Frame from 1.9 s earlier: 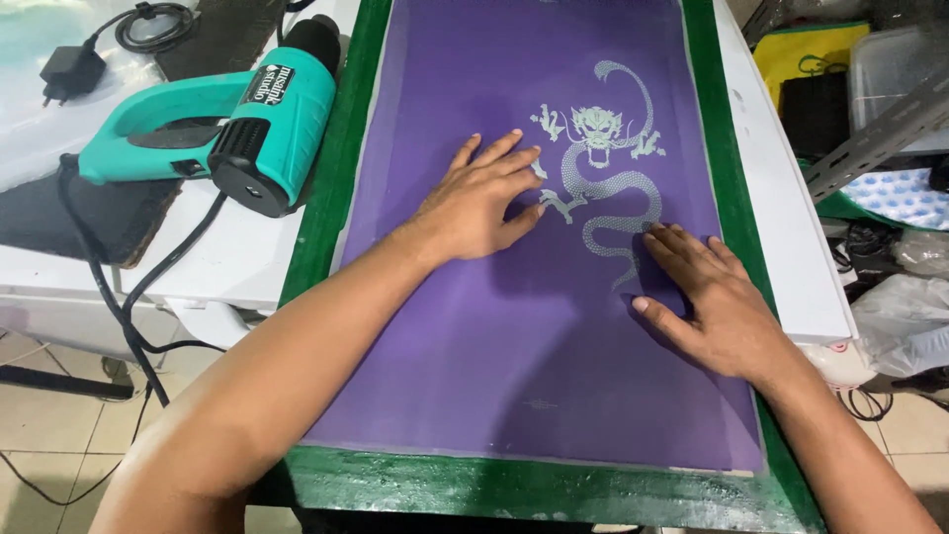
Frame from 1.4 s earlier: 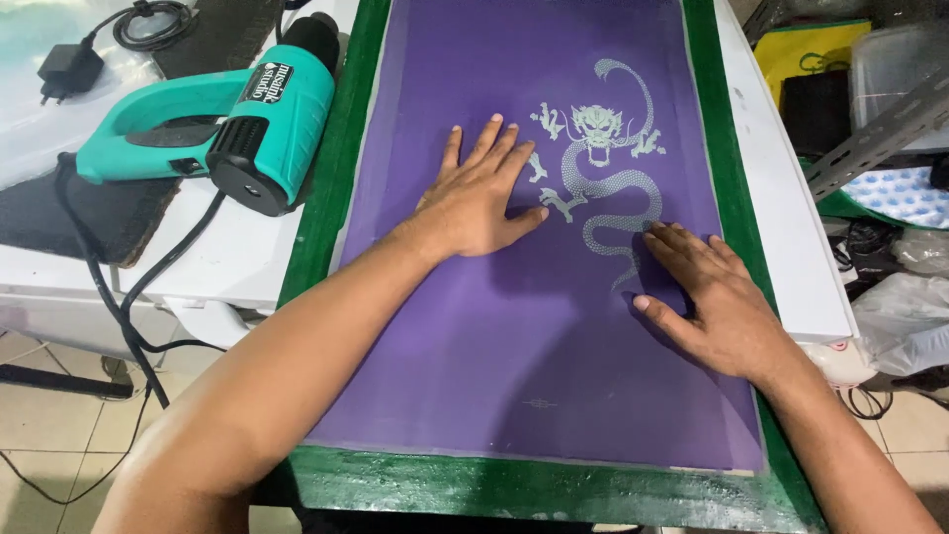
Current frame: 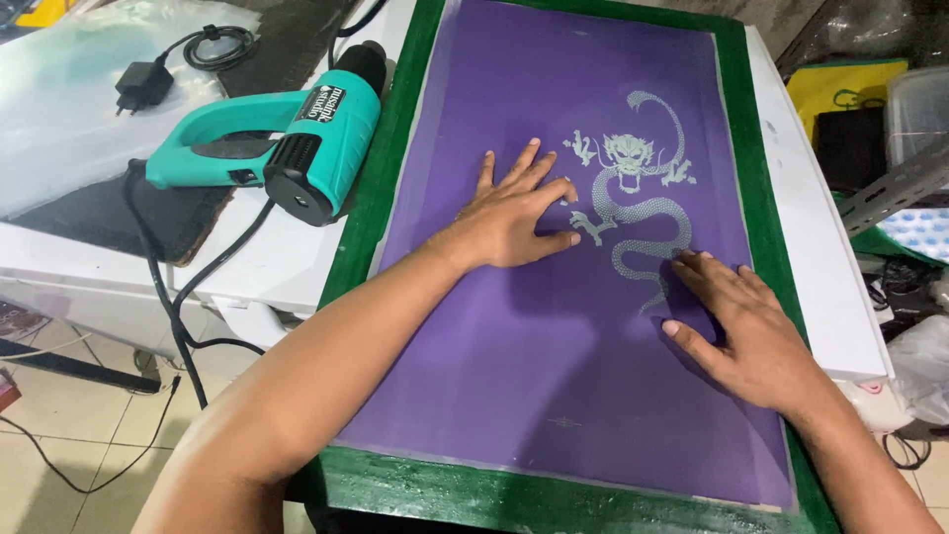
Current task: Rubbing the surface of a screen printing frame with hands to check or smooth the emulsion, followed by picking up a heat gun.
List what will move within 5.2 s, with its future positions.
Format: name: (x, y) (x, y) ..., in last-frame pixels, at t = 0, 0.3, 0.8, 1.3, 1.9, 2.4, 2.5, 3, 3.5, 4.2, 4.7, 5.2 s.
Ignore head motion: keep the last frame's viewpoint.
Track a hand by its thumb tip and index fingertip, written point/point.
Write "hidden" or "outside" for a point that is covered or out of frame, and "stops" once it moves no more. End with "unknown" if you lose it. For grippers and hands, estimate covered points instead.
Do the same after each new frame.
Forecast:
left hand: (575, 239)/(571, 210) (568, 228)/(561, 220) (592, 290)/(615, 251) (570, 236)/(591, 230) (587, 265)/(590, 233) (588, 263)/(590, 238) (588, 262)/(592, 238) (586, 263)/(584, 243) (587, 264)/(594, 235) (600, 271)/(615, 223) (610, 218)/(608, 165) (591, 240)/(597, 214)
right hand: (671, 328)/(675, 263) (669, 327)/(674, 262) (666, 325)/(673, 262) (666, 327)/(672, 263) (666, 326)/(672, 263) (666, 327)/(671, 262) (665, 325)/(671, 262) (666, 325)/(673, 262) (668, 325)/(674, 262) (670, 328)/(676, 265) (665, 326)/(670, 264) (625, 226)/(611, 189)

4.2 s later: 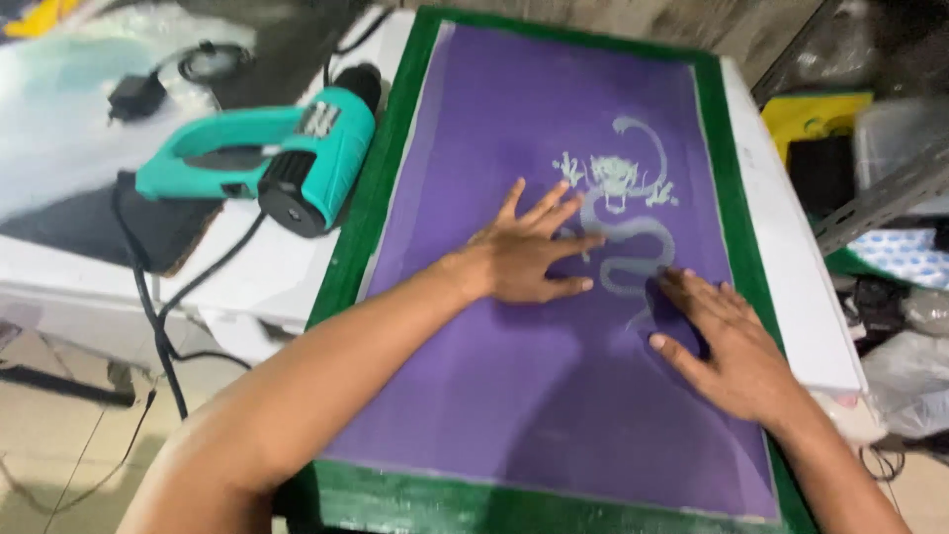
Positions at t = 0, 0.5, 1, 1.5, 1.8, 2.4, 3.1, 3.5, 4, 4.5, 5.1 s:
left hand: (590, 287)/(604, 241) (599, 236)/(597, 185) (581, 257)/(586, 232) (573, 250)/(584, 231) (574, 252)/(584, 231) (574, 251)/(583, 231) (574, 252)/(586, 228) (573, 253)/(585, 228) stops
right hand: (657, 344)/(662, 282) (653, 341)/(657, 281) (613, 243)/(600, 208) (619, 231)/(594, 197) (621, 235)/(593, 211) (621, 229)/(596, 203) (618, 231)/(591, 217) (622, 226)/(604, 228) (619, 224)/(593, 224) (622, 209)/(593, 203) (623, 216)/(588, 183)

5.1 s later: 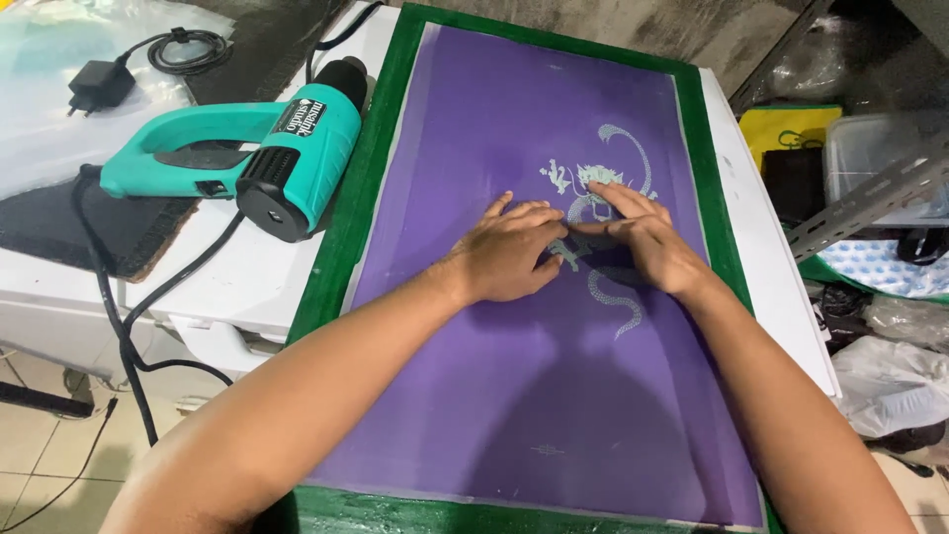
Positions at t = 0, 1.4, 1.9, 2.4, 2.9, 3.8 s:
left hand: (559, 260)/(564, 234) (559, 260)/(564, 232) (560, 260)/(564, 232) (560, 261)/(568, 226) (561, 265)/(571, 209) (563, 267)/(562, 224)
right hand: (609, 224)/(573, 190) (608, 213)/(584, 221) (602, 222)/(583, 223) (603, 221)/(593, 238) (604, 234)/(590, 229) (584, 244)/(581, 188)

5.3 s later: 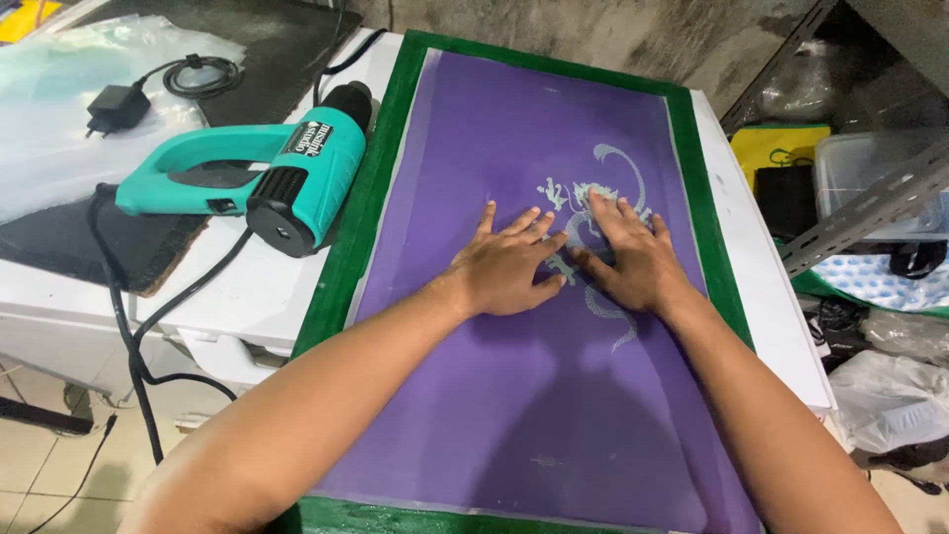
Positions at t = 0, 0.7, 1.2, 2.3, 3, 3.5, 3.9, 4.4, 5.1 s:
left hand: (562, 279)/(567, 233) (558, 278)/(574, 210) (567, 289)/(569, 238) (543, 214)/(531, 156) (511, 183)/(506, 162) (532, 198)/(522, 178) (587, 324)/(571, 252) (635, 460)/(615, 421) (518, 207)/(501, 164)
right hand: (573, 253)/(591, 191) (569, 256)/(582, 206) (572, 297)/(576, 236) (542, 323)/(541, 295) (594, 180)/(605, 171) (605, 166)/(632, 151) (602, 234)/(608, 203) (503, 250)/(490, 203) (513, 428)/(466, 375)

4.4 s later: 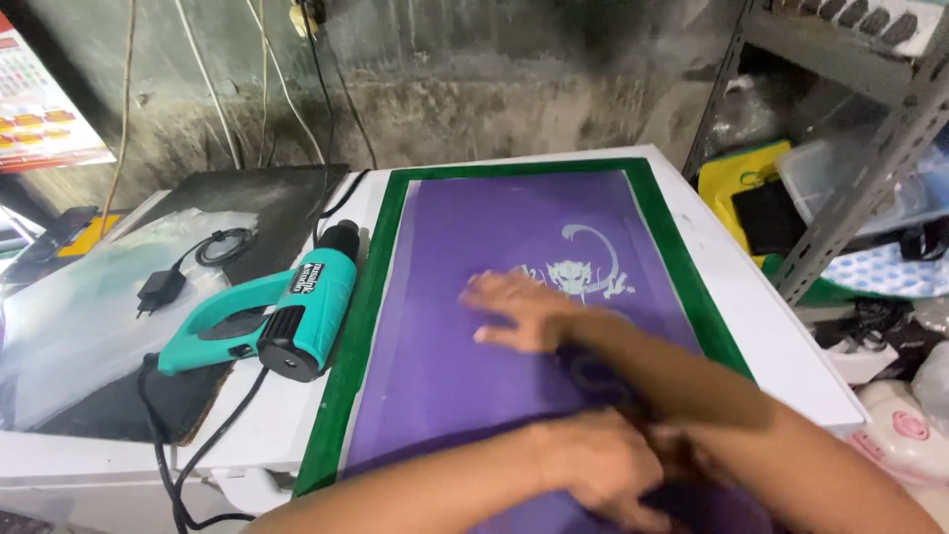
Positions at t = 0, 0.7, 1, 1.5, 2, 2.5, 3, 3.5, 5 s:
left hand: (666, 525)/(642, 485) (487, 294)/(469, 260) (606, 504)/(629, 465) (590, 459)/(606, 405) (542, 366)/(549, 316) (510, 297)/(501, 263) (568, 349)/(567, 305) (520, 318)/(520, 284) (528, 226)/(543, 212)
right hand: (483, 335)/(467, 295) (505, 509)/(458, 464) (586, 286)/(596, 251) (564, 290)/(567, 264) outside/(469, 507) (569, 306)/(569, 272) (527, 474)/(494, 410) (560, 425)/(540, 366) (546, 248)/(548, 238)

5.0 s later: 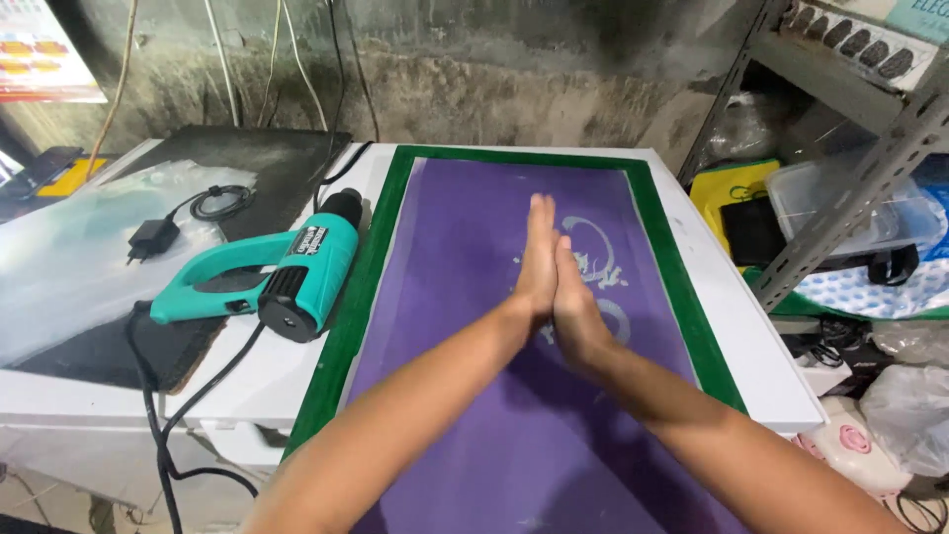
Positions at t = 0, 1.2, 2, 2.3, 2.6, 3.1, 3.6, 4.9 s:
green screen printing frame with purple mesh: (531, 332) (531, 332) (531, 332) (531, 332) (531, 332) (531, 332) (534, 345) (603, 200)
left hand: (538, 210)/(551, 199) (580, 416)/(599, 373) (593, 381)/(609, 334) (529, 283)/(525, 253) (467, 263)/(459, 236) (460, 279)/(449, 242) (507, 458)/(512, 382) outside
right hand: (557, 231)/(556, 224) (615, 221)/(635, 184) (612, 229)/(634, 198) (523, 319)/(514, 286) (521, 340)/(510, 301) (595, 369)/(583, 312) (721, 428)/(747, 425) outside

